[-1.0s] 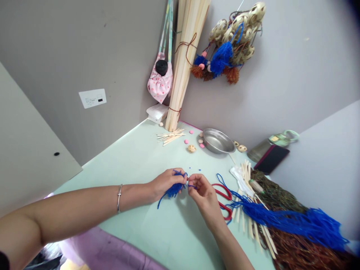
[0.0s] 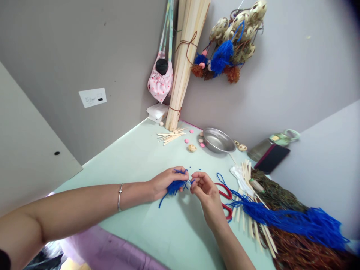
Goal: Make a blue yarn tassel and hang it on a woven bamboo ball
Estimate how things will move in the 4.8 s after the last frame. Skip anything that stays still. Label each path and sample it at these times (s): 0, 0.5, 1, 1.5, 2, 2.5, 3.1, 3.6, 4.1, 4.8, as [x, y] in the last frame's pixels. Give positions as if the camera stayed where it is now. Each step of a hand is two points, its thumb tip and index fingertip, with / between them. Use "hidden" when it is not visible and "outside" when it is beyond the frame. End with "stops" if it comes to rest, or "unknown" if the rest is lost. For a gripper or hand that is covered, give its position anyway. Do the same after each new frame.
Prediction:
left hand: [192, 178]/[187, 178] [192, 173]/[187, 175] [192, 179]/[188, 177] [192, 179]/[187, 179] [192, 181]/[188, 181] [191, 182]/[188, 181] [190, 172]/[185, 174] [194, 187]/[189, 184] [192, 174]/[187, 177] [193, 181]/[188, 180]
right hand: [190, 182]/[193, 178] [193, 181]/[197, 169] [194, 180]/[195, 172] [201, 177]/[202, 179] [189, 180]/[190, 187] [188, 183]/[190, 187] [188, 184]/[190, 188] [197, 177]/[194, 184] [187, 182]/[189, 188] [194, 178]/[195, 179]

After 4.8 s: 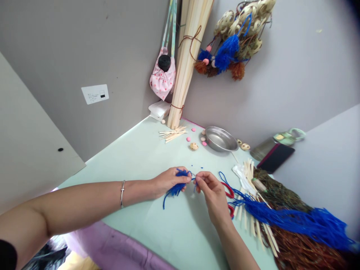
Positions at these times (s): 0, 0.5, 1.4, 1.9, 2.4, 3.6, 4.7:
right hand: [197, 176]/[197, 177] [192, 178]/[192, 188] [199, 175]/[196, 174] [198, 178]/[199, 182] [198, 176]/[198, 182] [190, 184]/[192, 184] [192, 184]/[194, 186]

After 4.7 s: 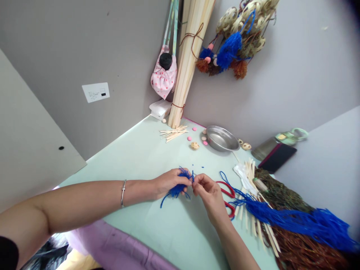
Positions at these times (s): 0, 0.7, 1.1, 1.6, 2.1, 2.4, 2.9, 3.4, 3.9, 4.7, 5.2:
small blue yarn tassel: [179, 186] [180, 184] [178, 180] stops
left hand: [194, 184]/[192, 180] [194, 181]/[191, 181] [192, 177]/[189, 175] [194, 170]/[190, 169] [196, 176]/[190, 174] [198, 179]/[192, 177] [196, 181]/[191, 178] [196, 174]/[190, 173] [196, 175]/[189, 175] [194, 176]/[189, 177] [196, 173]/[189, 173]
right hand: [193, 183]/[195, 185] [193, 180]/[193, 183] [194, 182]/[194, 184] [193, 182]/[195, 186] [202, 174]/[201, 178] [196, 176]/[195, 183] [192, 180]/[195, 182] [194, 179]/[196, 182] [195, 180]/[196, 181] [192, 176]/[193, 181] [193, 177]/[193, 181]

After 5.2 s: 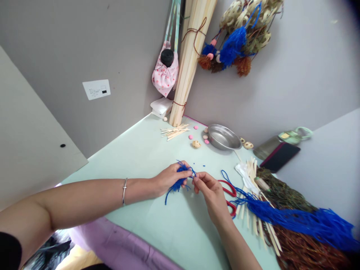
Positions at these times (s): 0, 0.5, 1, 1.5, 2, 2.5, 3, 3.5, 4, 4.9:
left hand: [197, 172]/[190, 172] [198, 179]/[192, 177] [193, 173]/[190, 172] [194, 173]/[189, 173] [195, 168]/[189, 168] [196, 170]/[194, 175] [197, 173]/[196, 179] [190, 168]/[193, 172] [188, 167]/[192, 169] [190, 164]/[192, 165]
right hand: [194, 176]/[194, 180] [194, 175]/[195, 180] [193, 179]/[195, 182] [194, 180]/[194, 182] [193, 181]/[195, 185] [200, 175]/[201, 178] [202, 172]/[200, 176] [195, 179]/[194, 183] [192, 183]/[189, 184] [190, 179]/[192, 182]

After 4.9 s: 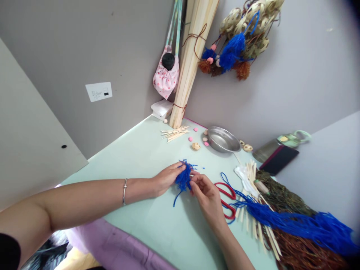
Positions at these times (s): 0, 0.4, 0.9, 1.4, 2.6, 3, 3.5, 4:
small blue yarn tassel: [184, 177] [186, 177] [188, 176] [189, 176] [190, 175] [193, 180] [191, 183] [194, 178]
left hand: [190, 166]/[192, 167] [193, 178]/[191, 172] [195, 174]/[193, 171] [193, 169]/[187, 177] [195, 168]/[188, 174] [189, 164]/[188, 162] [195, 187]/[197, 190] [195, 175]/[193, 179]
right hand: [190, 181]/[192, 184] [198, 177]/[198, 178] [198, 177]/[199, 177] [205, 175]/[205, 173] [207, 178]/[207, 176] [202, 178]/[201, 178] [205, 176]/[204, 176] [203, 175]/[202, 176]

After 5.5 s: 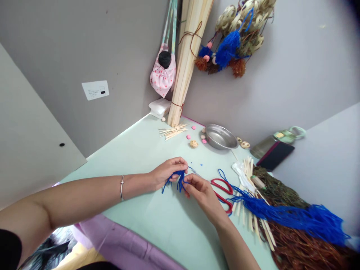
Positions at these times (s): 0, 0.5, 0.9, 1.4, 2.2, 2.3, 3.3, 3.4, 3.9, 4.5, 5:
small blue yarn tassel: [179, 178] [185, 183] [187, 183] [185, 182] [185, 181] [185, 181] [186, 182] [186, 181] [185, 180] stops
left hand: [190, 167]/[187, 168] [192, 174]/[189, 176] [191, 176]/[188, 177] [193, 175]/[189, 176] [192, 173]/[190, 174] [192, 173]/[190, 175] [192, 177]/[189, 177] [192, 176]/[189, 176] [190, 170]/[187, 176] [190, 173]/[187, 175] [189, 171]/[187, 172]
right hand: [183, 182]/[183, 185] [192, 173]/[193, 185] [190, 176]/[191, 177] [191, 177]/[192, 180] [191, 175]/[193, 180] [191, 174]/[192, 179] [193, 173]/[192, 177] [195, 172]/[193, 176] [191, 174]/[191, 175] [191, 174]/[191, 177] [188, 177]/[191, 179]

